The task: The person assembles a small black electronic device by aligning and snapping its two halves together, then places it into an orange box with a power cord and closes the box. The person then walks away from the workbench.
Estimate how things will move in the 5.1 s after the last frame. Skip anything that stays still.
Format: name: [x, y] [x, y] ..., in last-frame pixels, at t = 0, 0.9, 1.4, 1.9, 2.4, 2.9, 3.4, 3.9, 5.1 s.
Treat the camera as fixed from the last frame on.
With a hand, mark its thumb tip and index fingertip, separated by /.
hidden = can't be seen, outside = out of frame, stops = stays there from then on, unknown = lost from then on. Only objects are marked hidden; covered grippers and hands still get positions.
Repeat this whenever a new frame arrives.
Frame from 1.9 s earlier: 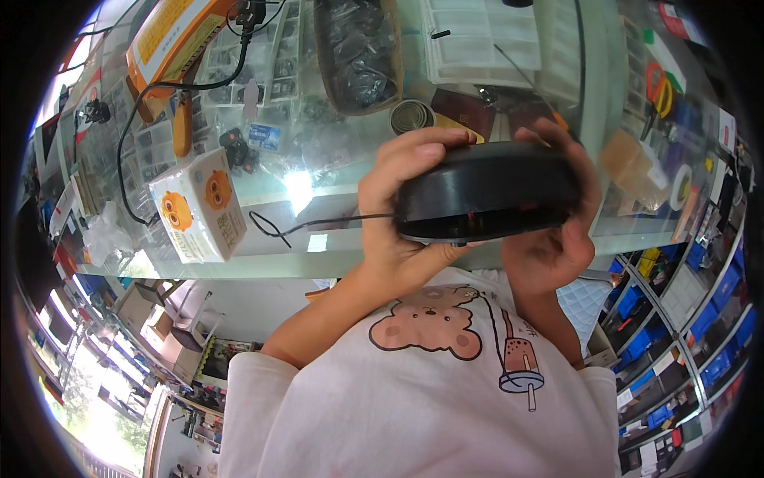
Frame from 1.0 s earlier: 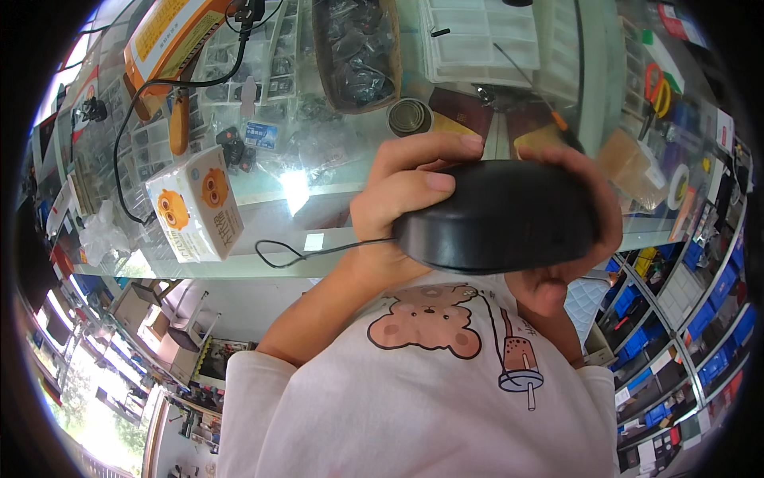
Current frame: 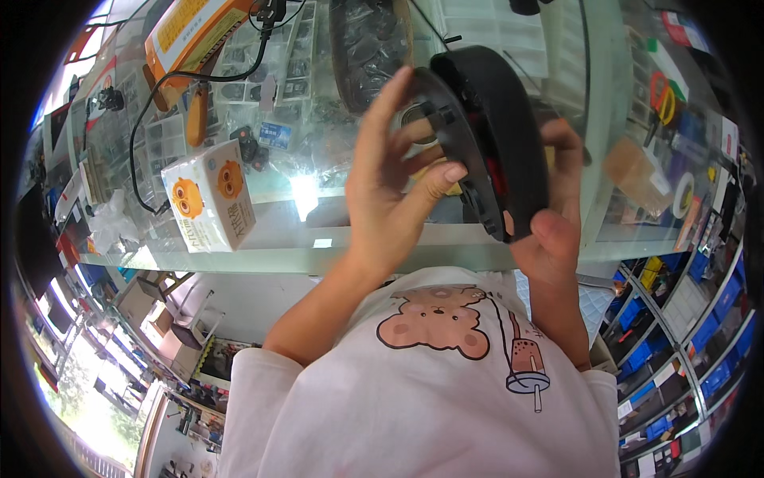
black oval casing shell: [501, 137] [519, 143] [479, 132] [497, 135] [509, 139] [513, 141] [483, 121] [462, 128] [467, 128]
black oval cover plate: [460, 153] [457, 165] [434, 163] [404, 165] [397, 167] [410, 160] [437, 164] [431, 153] [433, 146]
yellow and green circuit board: [487, 155] [500, 152] [487, 137] [494, 138] [508, 142] [513, 141] [468, 140] [448, 151] [453, 151]
left hand: [474, 180]/[390, 69] [489, 206]/[427, 89] [467, 177]/[381, 98] [401, 178]/[379, 95] [384, 172]/[381, 97] [419, 186]/[378, 83] [492, 212]/[363, 83] [487, 199]/[370, 86] [485, 187]/[376, 82]
right hand: [537, 221]/[534, 114] [557, 208]/[540, 111] [542, 155]/[487, 108] [567, 148]/[492, 103] [542, 154]/[508, 128] [536, 168]/[545, 126] [486, 157]/[522, 99] [471, 154]/[504, 97] [489, 179]/[504, 102]

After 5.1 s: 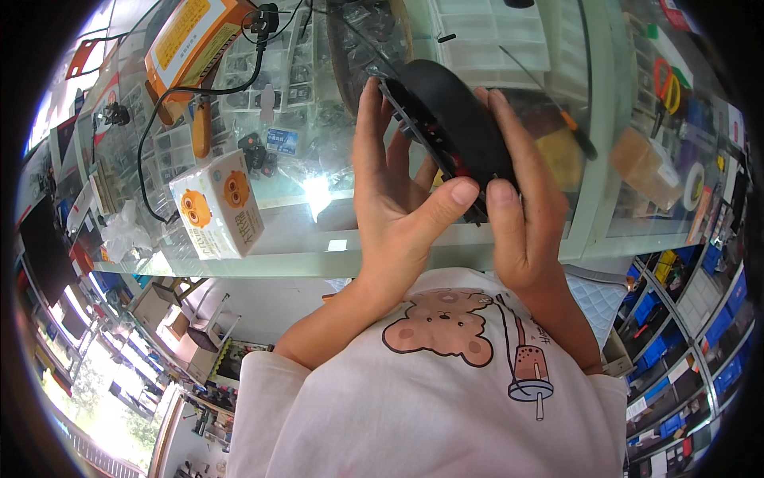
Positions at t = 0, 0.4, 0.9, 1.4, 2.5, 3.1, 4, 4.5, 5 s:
black oval casing shell: [460, 129] [460, 134] [460, 134] [457, 143] [466, 156] [468, 155] [455, 178] [442, 165] [429, 153]
black oval cover plate: [427, 149] [431, 155] [434, 155] [436, 156] [468, 161] [471, 159] [479, 183] [524, 160] [498, 150]
yellow and green circuit board: [446, 153] [448, 153] [451, 153] hidden hidden hidden [445, 181] [436, 167] [426, 153]
left hand: [478, 189]/[369, 87] [481, 199]/[385, 89] [491, 201]/[386, 87] [480, 200]/[381, 98] [464, 153]/[447, 122] [427, 133]/[442, 118] [394, 152]/[433, 132] unknown
right hand: [485, 180]/[497, 100] [489, 172]/[498, 102] [496, 173]/[501, 102] [435, 232]/[493, 108] [489, 185]/[490, 137] [491, 177]/[490, 132] [455, 237]/[504, 141] [497, 198]/[551, 137] [464, 195]/[472, 155]

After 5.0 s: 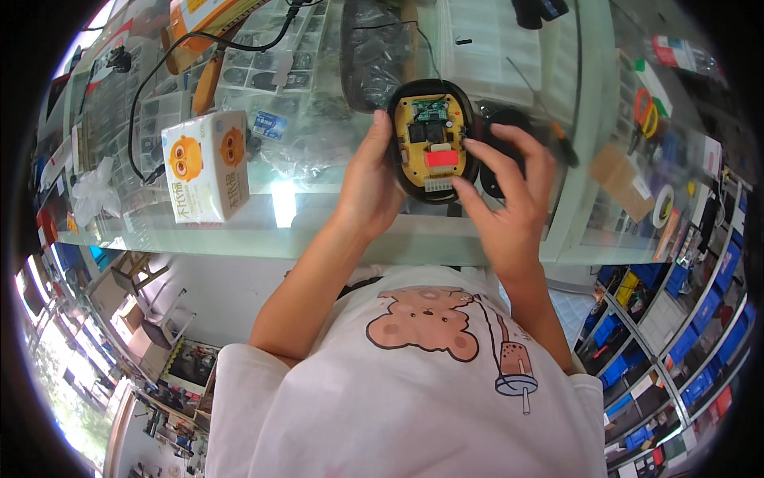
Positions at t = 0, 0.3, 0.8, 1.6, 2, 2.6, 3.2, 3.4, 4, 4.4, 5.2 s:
black oval casing shell: [433, 141] [436, 135] [444, 135] [459, 140] [459, 141] [465, 136] [480, 135] [481, 133] [473, 143] [465, 134] [468, 130]
yellow and green circuit board: [431, 141] [435, 134] [475, 140] [548, 121] [551, 128] [464, 138] [483, 133] [485, 132] [474, 140] [466, 132] [467, 128]
left hand: [377, 108]/[428, 106] [384, 95]/[428, 98] [395, 83]/[453, 96] [404, 79]/[458, 97] [397, 80]/[458, 96] [393, 82]/[467, 88] [414, 90]/[477, 88] [409, 79]/[482, 91] [389, 82]/[477, 89] [363, 84]/[455, 76] [403, 90]/[465, 86]
right hand: [461, 184]/[477, 144] [449, 172]/[461, 135] [492, 179]/[503, 132] [565, 169]/[548, 124] [567, 177]/[555, 129] [468, 185]/[492, 136] [479, 180]/[505, 133] [481, 178]/[507, 131] [484, 201]/[524, 141] [507, 186]/[564, 121] [493, 189]/[525, 148]

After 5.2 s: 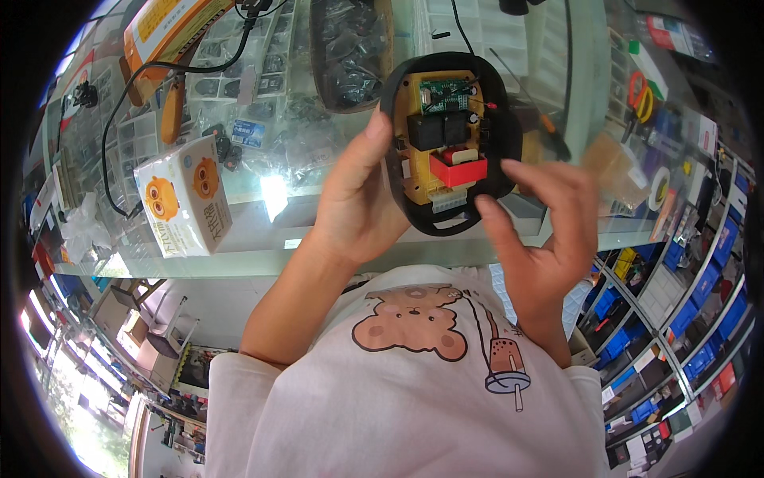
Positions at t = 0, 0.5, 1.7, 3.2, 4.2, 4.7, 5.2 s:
black oval casing shell: [445, 143] [434, 143] [457, 174] [457, 145] [467, 147] [463, 160] [461, 161]
yellow and green circuit board: [444, 141] [476, 147] [443, 171] [450, 142] [458, 142] [458, 156] [456, 158]
left hand: [368, 110]/[441, 90] [382, 100]/[442, 95] [411, 101]/[465, 124] [360, 98]/[445, 97] [366, 128]/[437, 103] [362, 112]/[447, 110] [365, 109]/[446, 104]
right hand: [477, 201]/[510, 159] [475, 203]/[491, 156] [484, 185]/[460, 163] [576, 158]/[588, 108] [492, 183]/[517, 131] [472, 163]/[484, 112] [467, 162]/[485, 111]

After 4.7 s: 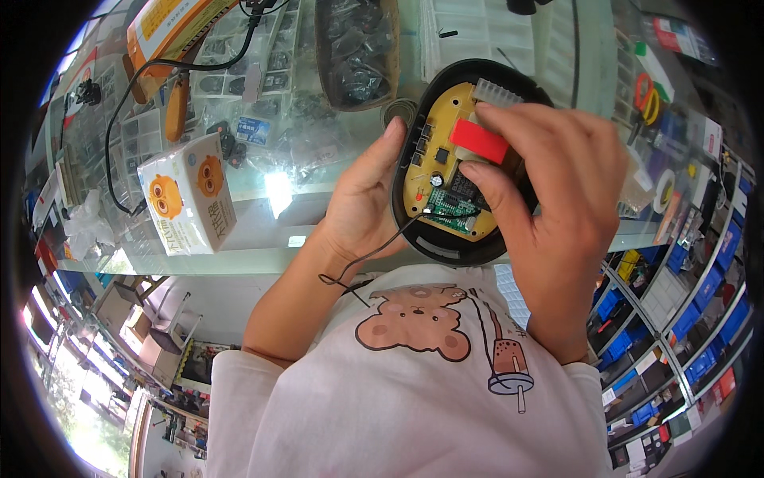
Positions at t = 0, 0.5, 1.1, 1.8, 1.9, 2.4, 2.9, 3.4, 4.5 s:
black oval casing shell: [470, 161] [469, 163] [474, 157] [527, 147] [526, 146] [491, 153] [471, 144] [460, 138] [423, 131]
yellow and green circuit board: [466, 158] [464, 160] [464, 156] [565, 155] [564, 154] [499, 151] [464, 144] [454, 137] [420, 131]
left hand: [368, 112]/[454, 111] [372, 109]/[453, 105] [360, 110]/[461, 103] [553, 230]/[494, 69] [551, 226]/[495, 73] [448, 132]/[477, 103] [363, 105]/[459, 101] [361, 105]/[446, 100] [392, 132]/[377, 88]
right hand: [479, 165]/[492, 115] [475, 164]/[494, 113] [478, 159]/[495, 109] [548, 167]/[558, 117] [544, 167]/[556, 119] [501, 158]/[523, 117] [514, 171]/[538, 130] [498, 173]/[520, 138] [449, 178]/[458, 147]

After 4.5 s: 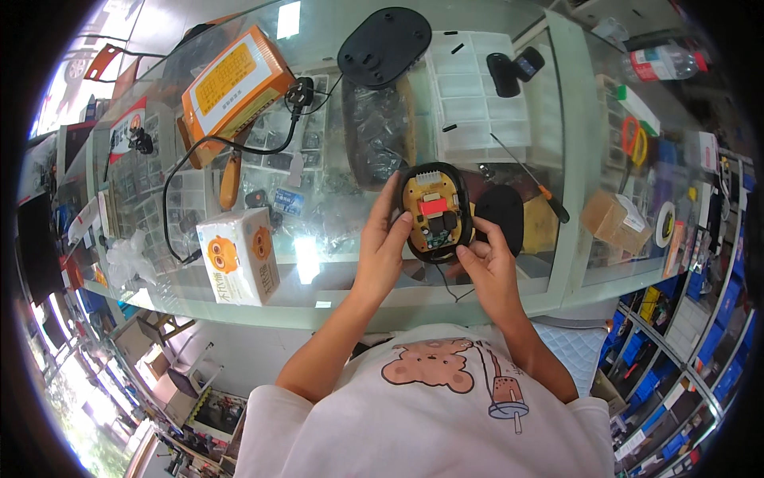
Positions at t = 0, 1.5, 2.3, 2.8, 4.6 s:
black oval casing shell: [434, 212] [427, 211] [427, 211] [444, 211] [464, 217]
black oval cover plate: [500, 216] [500, 216] [496, 223] [496, 217] [473, 219]
left hand: [410, 213]/[397, 175] [453, 85]/[463, 76] [425, 133]/[429, 111] [423, 227]/[404, 191] [436, 207]/[425, 185]
right hand: [459, 249]/[466, 221] [529, 219]/[533, 201] [495, 241]/[526, 202] [488, 236]/[520, 201] [466, 252]/[480, 220]

